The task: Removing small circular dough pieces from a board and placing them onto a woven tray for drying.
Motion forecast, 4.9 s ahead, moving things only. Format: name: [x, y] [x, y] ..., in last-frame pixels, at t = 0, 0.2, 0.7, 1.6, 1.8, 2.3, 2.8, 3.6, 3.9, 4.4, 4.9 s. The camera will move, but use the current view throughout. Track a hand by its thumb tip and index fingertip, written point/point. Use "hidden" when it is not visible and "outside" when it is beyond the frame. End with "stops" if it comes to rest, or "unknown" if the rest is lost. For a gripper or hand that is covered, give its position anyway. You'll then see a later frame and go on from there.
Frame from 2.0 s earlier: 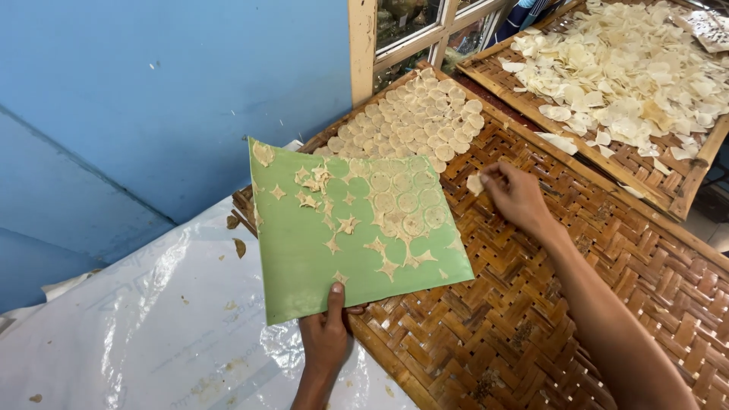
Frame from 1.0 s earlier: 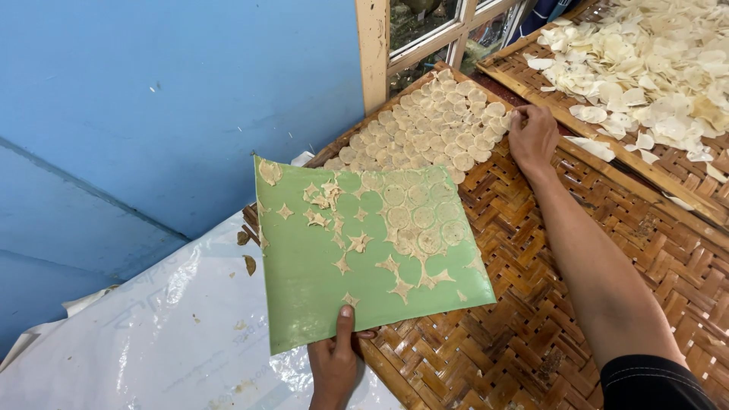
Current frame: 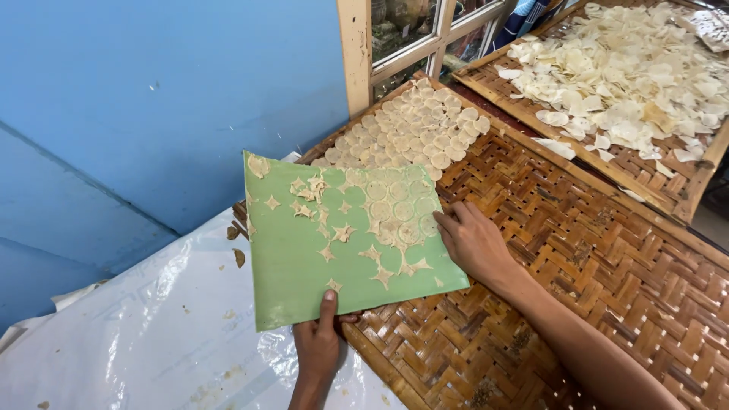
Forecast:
round dough piece: [431, 225] [427, 230] [422, 245] [424, 236] [425, 234] [422, 233] [464, 195] [493, 130] stops
round dough piece: [425, 207] [424, 210] [421, 222] [424, 217] [423, 216] [422, 213] [425, 210] [425, 204] [426, 205] [424, 208] [423, 210]
right hand: [441, 226]/[439, 213] [441, 226]/[439, 216] [430, 239]/[435, 237] [427, 234]/[434, 232] [430, 231]/[438, 232] [438, 232]/[444, 227] [477, 194]/[474, 192] [503, 127]/[506, 128] [504, 125]/[506, 126] [505, 136]/[509, 135] [437, 220]/[436, 201]

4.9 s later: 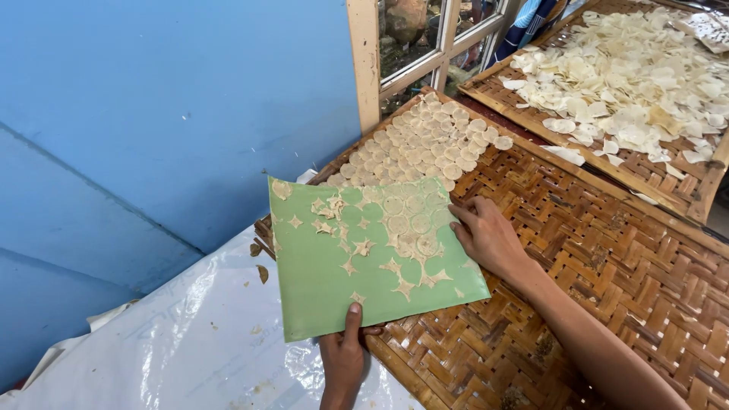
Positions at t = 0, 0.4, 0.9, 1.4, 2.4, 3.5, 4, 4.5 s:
round dough piece: [442, 218] [442, 218] [442, 218] [442, 218] [482, 171] [491, 148] stops
right hand: [454, 226]/[453, 208] [454, 222]/[451, 211] [452, 221]/[453, 213] [448, 221]/[448, 214] [488, 169]/[488, 165] [500, 144]/[502, 130] [446, 236]/[439, 224] [437, 237]/[437, 234]

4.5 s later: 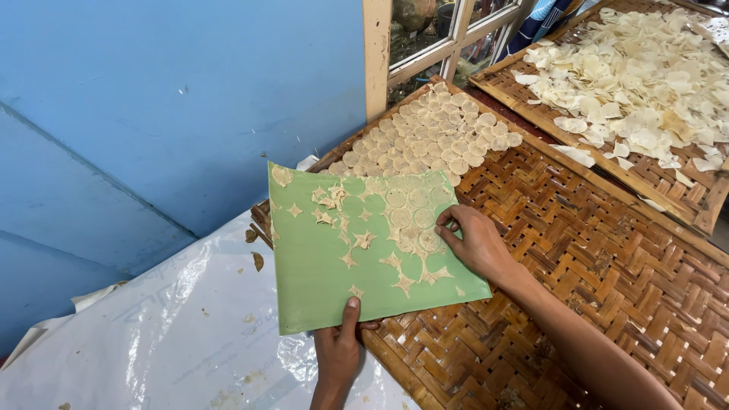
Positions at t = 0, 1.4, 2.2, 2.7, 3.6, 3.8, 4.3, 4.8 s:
round dough piece: [429, 240] [427, 242] [443, 228] [486, 172] [492, 153] stops
right hand: [441, 232]/[442, 228] [442, 243]/[436, 232] [452, 227]/[453, 221] [492, 167]/[495, 164] [497, 151]/[499, 145] [498, 152]/[504, 136] [438, 222]/[439, 212] [433, 218]/[434, 216]

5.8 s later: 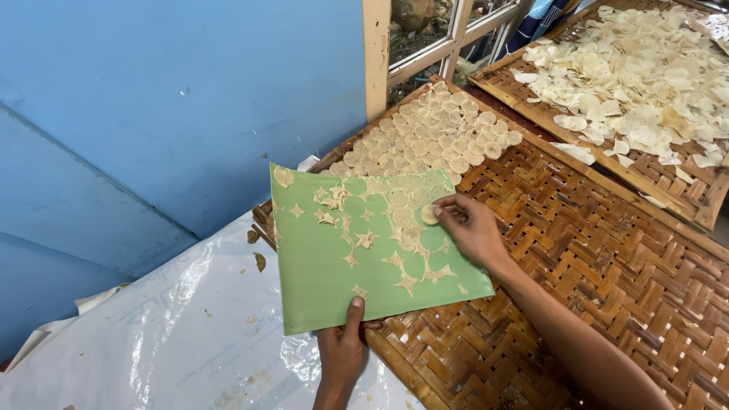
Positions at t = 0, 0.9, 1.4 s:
round dough piece: [429, 214] [486, 163] [487, 164]
right hand: [436, 215]/[434, 208] [490, 160]/[496, 154] [443, 209]/[440, 209]

